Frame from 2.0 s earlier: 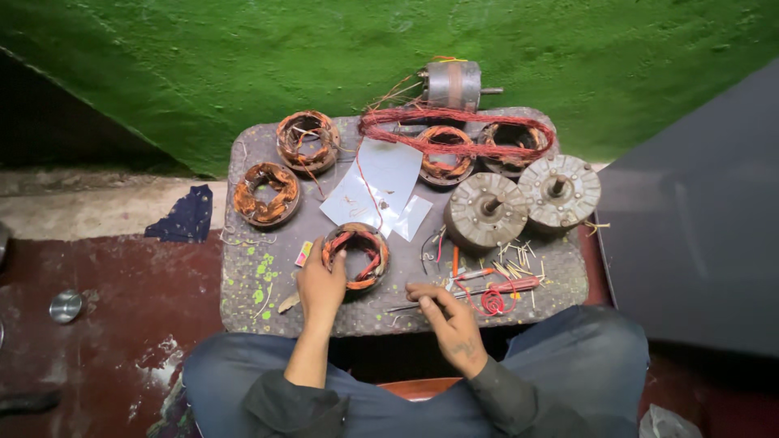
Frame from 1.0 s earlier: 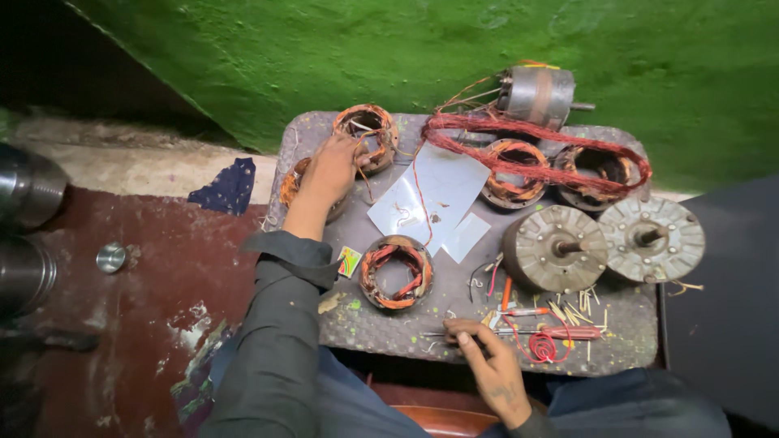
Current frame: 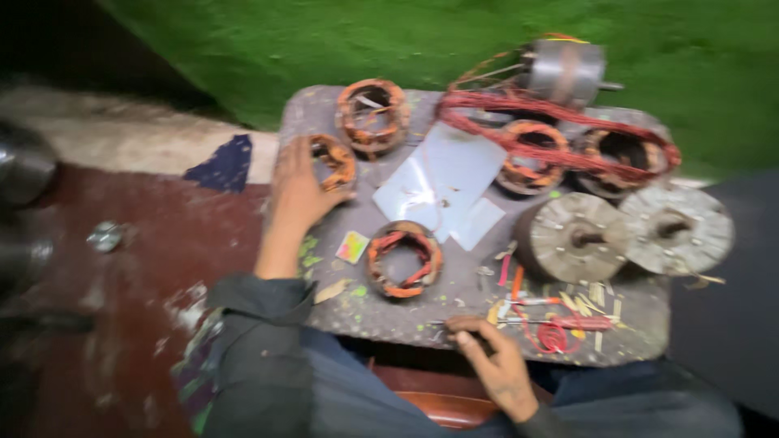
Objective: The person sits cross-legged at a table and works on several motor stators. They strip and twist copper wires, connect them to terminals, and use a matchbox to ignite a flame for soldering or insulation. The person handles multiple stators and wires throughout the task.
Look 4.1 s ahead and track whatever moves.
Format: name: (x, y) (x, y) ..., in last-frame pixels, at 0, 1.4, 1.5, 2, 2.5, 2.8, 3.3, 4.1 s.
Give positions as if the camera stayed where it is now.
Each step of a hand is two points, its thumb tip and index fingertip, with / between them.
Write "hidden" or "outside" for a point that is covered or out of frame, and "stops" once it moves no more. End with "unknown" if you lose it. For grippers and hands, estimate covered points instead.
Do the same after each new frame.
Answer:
dark stator core: (617, 159) (607, 150) (606, 151) (595, 133) (604, 151) (612, 148) (633, 169) (633, 169)
long coil of red wire: (557, 131) (557, 131) (557, 131) (539, 113) (544, 123) (549, 123) (569, 147) (569, 147)
left hand: (350, 198)/(302, 136) (584, 178)/(587, 155) (581, 178)/(575, 160) (588, 136)/(575, 127) (592, 167)/(584, 149) (600, 169)/(595, 149) (460, 153)/(455, 124) (386, 164)/(376, 131)
right hand: (463, 337)/(452, 331) (446, 329)/(451, 321) (445, 330)/(450, 322) (441, 337)/(446, 330) (445, 339)/(448, 325) (454, 338)/(447, 310) (451, 345)/(451, 333) (447, 353)/(446, 340)

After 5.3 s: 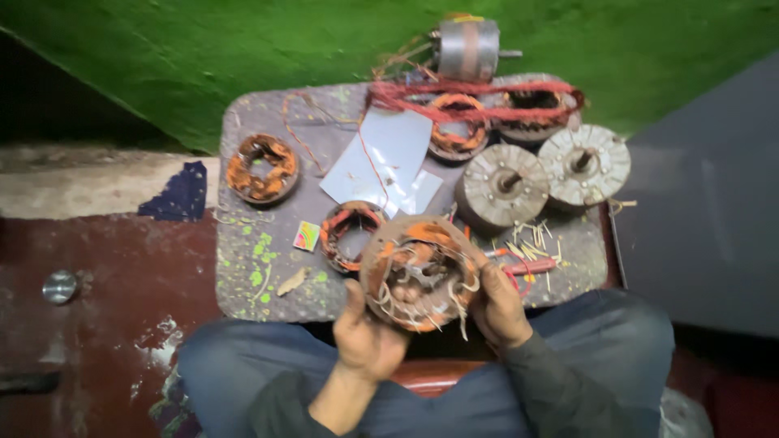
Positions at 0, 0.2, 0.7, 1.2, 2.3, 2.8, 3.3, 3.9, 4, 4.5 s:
stator with copper windings and white ties: (421, 273) (437, 289) (435, 287) (440, 290) (439, 290) (443, 300) (472, 306) (484, 319) (484, 319) (464, 300)
left hand: (346, 280)/(390, 256) (365, 292)/(408, 291) (366, 284)/(414, 278) (372, 289)/(419, 283) (373, 292)/(414, 272) (454, 376)/(432, 333) (477, 372)/(495, 365) (497, 399)/(440, 283) (495, 396)/(442, 279) (470, 381)/(419, 255)
right hand: (489, 264)/(452, 246) (502, 266)/(457, 255) (498, 269)/(455, 261) (501, 270)/(459, 260) (501, 269)/(460, 260) (497, 267)/(450, 254) (503, 279)/(455, 251) (502, 286)/(461, 260) (501, 286)/(460, 259) (502, 272)/(439, 259)

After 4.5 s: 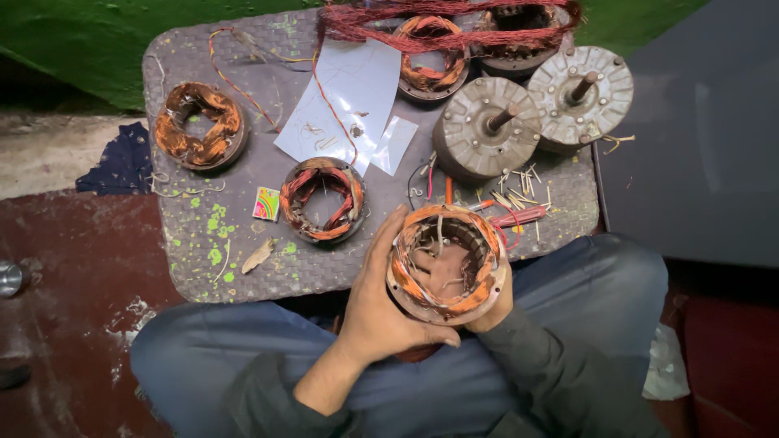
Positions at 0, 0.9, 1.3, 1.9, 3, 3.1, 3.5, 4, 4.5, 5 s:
stator with red and orange windings: (323, 201) (323, 201) (323, 201) (323, 201) (323, 201) (323, 201) (329, 206) (282, 191) (201, 220) (214, 230)
stator with copper windings and white ties: (447, 264) (460, 274) (455, 271) (442, 268) (411, 259) (416, 255) (460, 233) (446, 238) (423, 256) (408, 256)
left hand: (456, 347)/(396, 217) (473, 341)/(414, 228) (470, 336)/(406, 222) (435, 332)/(386, 214) (412, 275)/(378, 215) (385, 265)/(362, 221) (320, 196)/(290, 181) (258, 181)/(236, 180) (172, 215)/(149, 222) (194, 225)/(171, 229)
right hand: (489, 229)/(421, 218) (471, 242)/(427, 225) (460, 249)/(420, 230) (471, 240)/(417, 232) (427, 266)/(427, 232) (438, 261)/(433, 232) (474, 245)/(456, 231) (464, 251)/(453, 227) (442, 261)/(435, 230) (429, 264)/(430, 229)

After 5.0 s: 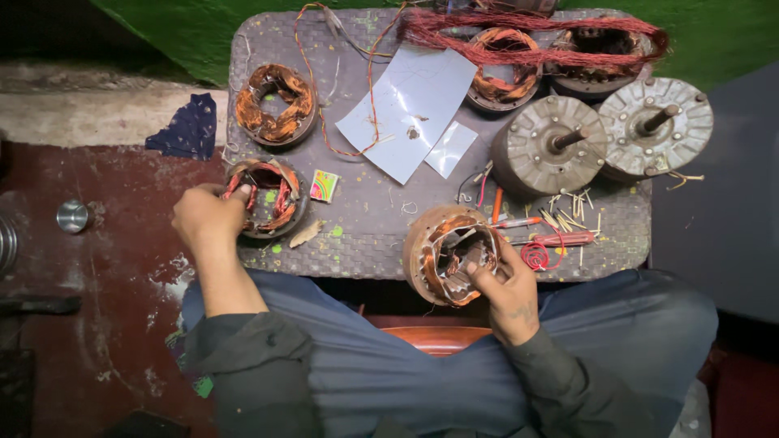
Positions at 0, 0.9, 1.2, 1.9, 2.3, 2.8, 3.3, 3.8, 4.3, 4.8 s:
stator with copper windings and white ties: (452, 254) (482, 252) (441, 253) (437, 251) (439, 246) (430, 244) (431, 233) (437, 238) stops
left hand: (246, 190)/(224, 191) (356, 206)/(333, 183) (396, 211)/(424, 207) (372, 205)/(420, 203) (387, 205)/(422, 203) (390, 198)/(409, 202) (440, 214)/(426, 201) (451, 225)/(417, 178) (450, 225)/(427, 174) (454, 222)/(438, 182)
right hand: (473, 266)/(478, 230) (502, 265)/(489, 239) (481, 284)/(483, 227) (470, 292)/(490, 224) (458, 274)/(473, 225) (451, 263)/(460, 224) (437, 282)/(436, 269) (436, 281)/(431, 267) (427, 263)/(422, 247) (424, 267)/(421, 251)

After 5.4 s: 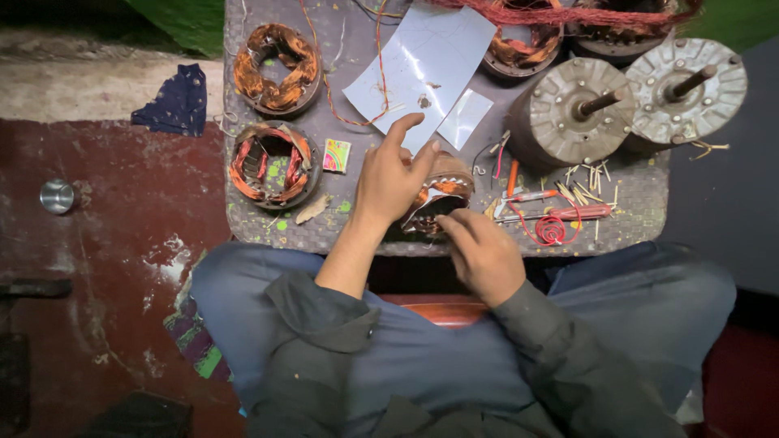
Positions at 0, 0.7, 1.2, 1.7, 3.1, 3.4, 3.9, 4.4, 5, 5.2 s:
bunch of copper wire strands: hidden hidden hidden hidden (431, 267) (428, 262) (421, 242) (432, 270) (432, 261) (448, 276)
left hand: (435, 147)/(419, 116) (444, 144)/(426, 118) (434, 134)/(417, 117) (439, 140)/(427, 125) (427, 133)/(417, 124) (425, 132)/(418, 125) (434, 138)/(426, 128) (445, 148)/(440, 127) (437, 137)/(433, 130) (434, 135)/(430, 130)
right hand: (450, 242)/(441, 218) (444, 217)/(447, 208) (442, 239)/(446, 219) (437, 223)/(440, 214) (437, 250)/(426, 210) (436, 239)/(432, 221) (420, 241)/(432, 231) (425, 264)/(438, 259) (447, 259)/(440, 237) (464, 285)/(457, 261)

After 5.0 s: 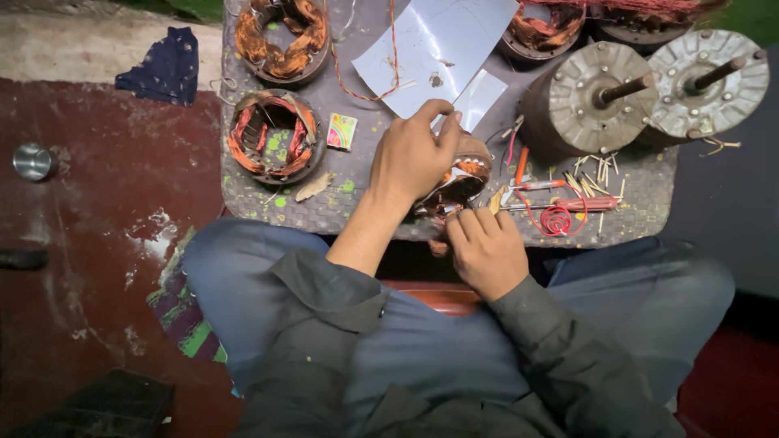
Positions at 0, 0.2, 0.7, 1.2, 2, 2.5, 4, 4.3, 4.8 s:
bunch of copper wire strands: (441, 247) (458, 263) (437, 256) (431, 238) (451, 244) (505, 206) (463, 230) (475, 221) (464, 257)
left hand: (457, 118)/(451, 112) (454, 117)/(449, 111) (450, 115)/(446, 110) (461, 131)/(460, 118) (444, 109)/(434, 110) (447, 109)/(432, 108) (452, 116)/(446, 113) (443, 111)/(438, 114) (443, 110)/(438, 117)
right hand: (455, 246)/(450, 224) (473, 273)/(468, 248) (442, 215)/(439, 200) (427, 250)/(441, 239) (473, 257)/(462, 225) (548, 202)/(540, 192) (438, 258)/(455, 257) (457, 264)/(476, 264) (454, 224)/(450, 202)

